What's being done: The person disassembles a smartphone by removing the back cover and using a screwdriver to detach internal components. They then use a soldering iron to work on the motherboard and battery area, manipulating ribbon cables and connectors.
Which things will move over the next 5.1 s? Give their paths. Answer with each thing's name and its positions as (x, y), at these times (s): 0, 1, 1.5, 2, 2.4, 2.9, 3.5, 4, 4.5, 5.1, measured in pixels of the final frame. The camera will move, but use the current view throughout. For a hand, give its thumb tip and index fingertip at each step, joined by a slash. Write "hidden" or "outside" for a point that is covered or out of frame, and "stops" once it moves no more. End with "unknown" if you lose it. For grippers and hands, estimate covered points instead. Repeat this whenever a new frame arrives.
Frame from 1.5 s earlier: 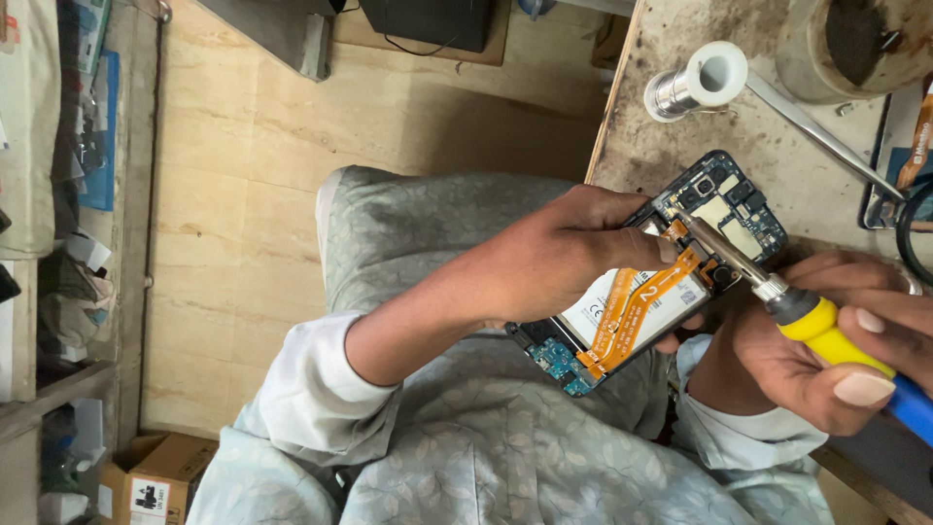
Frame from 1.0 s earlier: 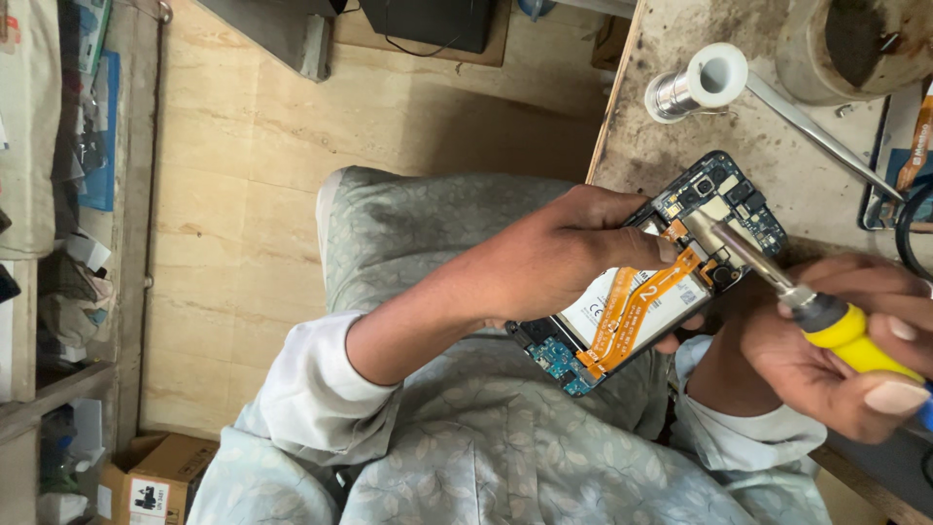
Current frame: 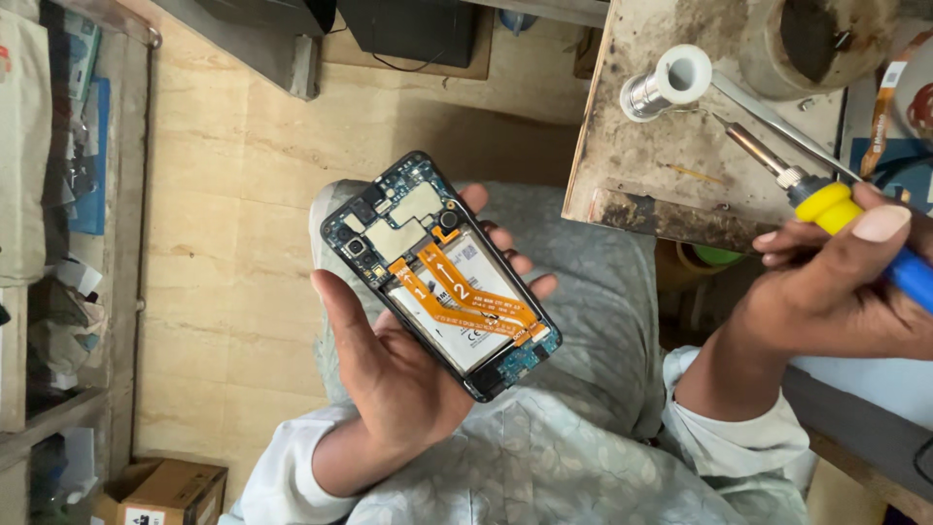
opened smartphone with orange ribbon cables: (440, 276) (427, 277) (424, 278) (427, 284) (475, 309) (488, 330) (499, 333) stops
yellow and blue soldering iron: (828, 206) (834, 191) (840, 187) (922, 258) (770, 447) (694, 438) (705, 421) (672, 420) (684, 410) (671, 418)
left hand: (308, 281)/(466, 195) (313, 273)/(411, 188) (304, 278)/(412, 190) (309, 291)/(436, 197) (359, 317)/(507, 223) (379, 344)/(523, 237) (405, 348)/(531, 242) (411, 351)/(526, 244) stops
right hand: (897, 226)/(858, 193) (889, 212)/(848, 181) (893, 211)/(846, 181) outside/(902, 279) (763, 442)/(755, 391) (717, 462)/(735, 399) (719, 447)/(733, 400) (720, 445)/(736, 398) (700, 425)/(725, 389) (704, 458)/(714, 402)

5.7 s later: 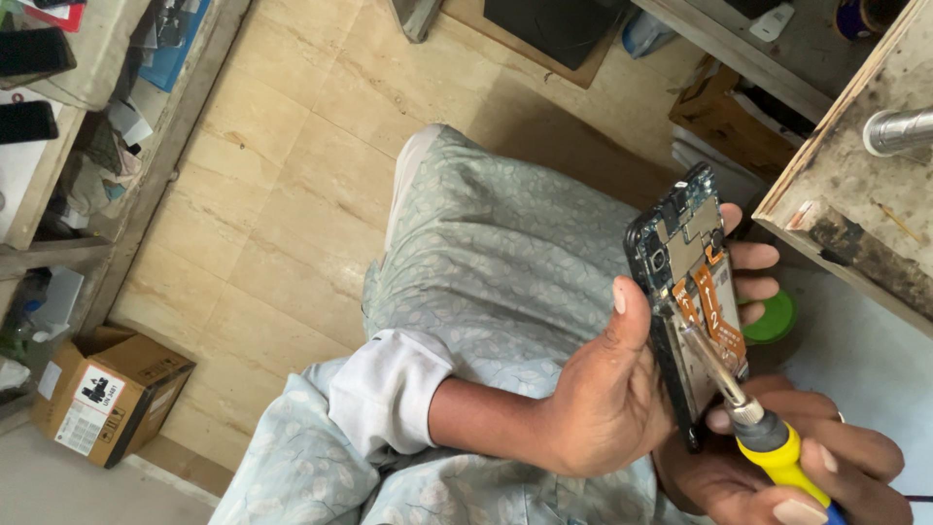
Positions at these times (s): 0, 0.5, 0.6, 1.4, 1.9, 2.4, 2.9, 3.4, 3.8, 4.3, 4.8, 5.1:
yellow and blue soldering iron: (770, 446) (762, 445) (759, 443) (746, 447) (748, 452) (738, 452) (733, 450) (730, 448) (730, 449) (732, 450) (740, 452) (805, 450)
left hand: (611, 277)/(727, 230) (608, 273)/(721, 231) (608, 273)/(721, 231) (604, 274)/(717, 232) (607, 277)/(721, 234) (599, 283)/(708, 227) (599, 290)/(694, 225) (598, 291)/(693, 227) (597, 288)/(696, 230) (599, 288)/(701, 231) stops
right hand: (812, 496)/(823, 447) (807, 491)/(815, 449) (801, 493)/(809, 451) (776, 491)/(804, 446) (746, 460)/(794, 445) (750, 479)/(792, 463) (749, 472)/(786, 451) (752, 483)/(789, 457) (744, 469)/(781, 439) (753, 481)/(784, 446) (765, 478)/(796, 450) (853, 505)/(856, 443)

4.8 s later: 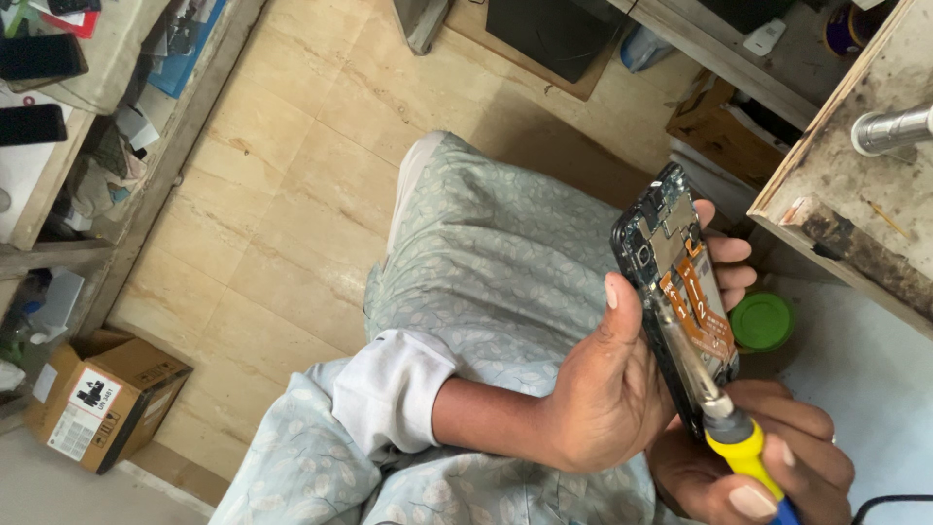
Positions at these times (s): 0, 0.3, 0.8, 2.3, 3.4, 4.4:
opened smartphone with orange ribbon cables: (676, 295) (676, 297) (678, 299) (751, 297) (756, 286) (760, 282)
yellow and blue soldering iron: (738, 443) (801, 443) (805, 437) outside (913, 391) (908, 388)
left hand: (602, 275)/(700, 226) (601, 278)/(700, 220) (600, 274)/(707, 231) (785, 286)/(804, 329) (787, 271)/(801, 323) (787, 263)/(802, 326)
right hand: (762, 467)/(792, 440) (849, 495)/(850, 435) (859, 488)/(861, 424) outside outside outside

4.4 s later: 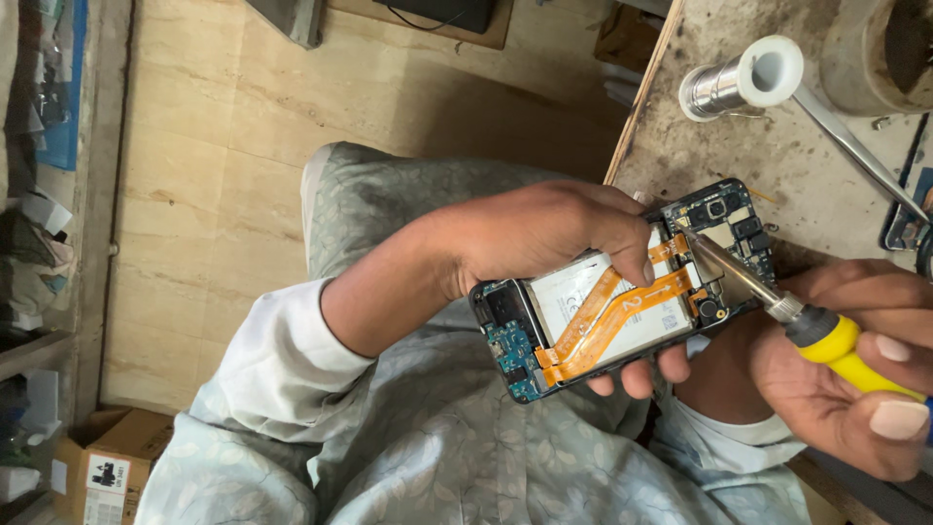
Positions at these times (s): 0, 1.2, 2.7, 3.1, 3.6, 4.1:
right hand: (909, 415)/(878, 342) (901, 431)/(872, 348) (888, 414)/(887, 383) (883, 404)/(871, 370) (889, 407)/(890, 383) (881, 393)/(895, 371)

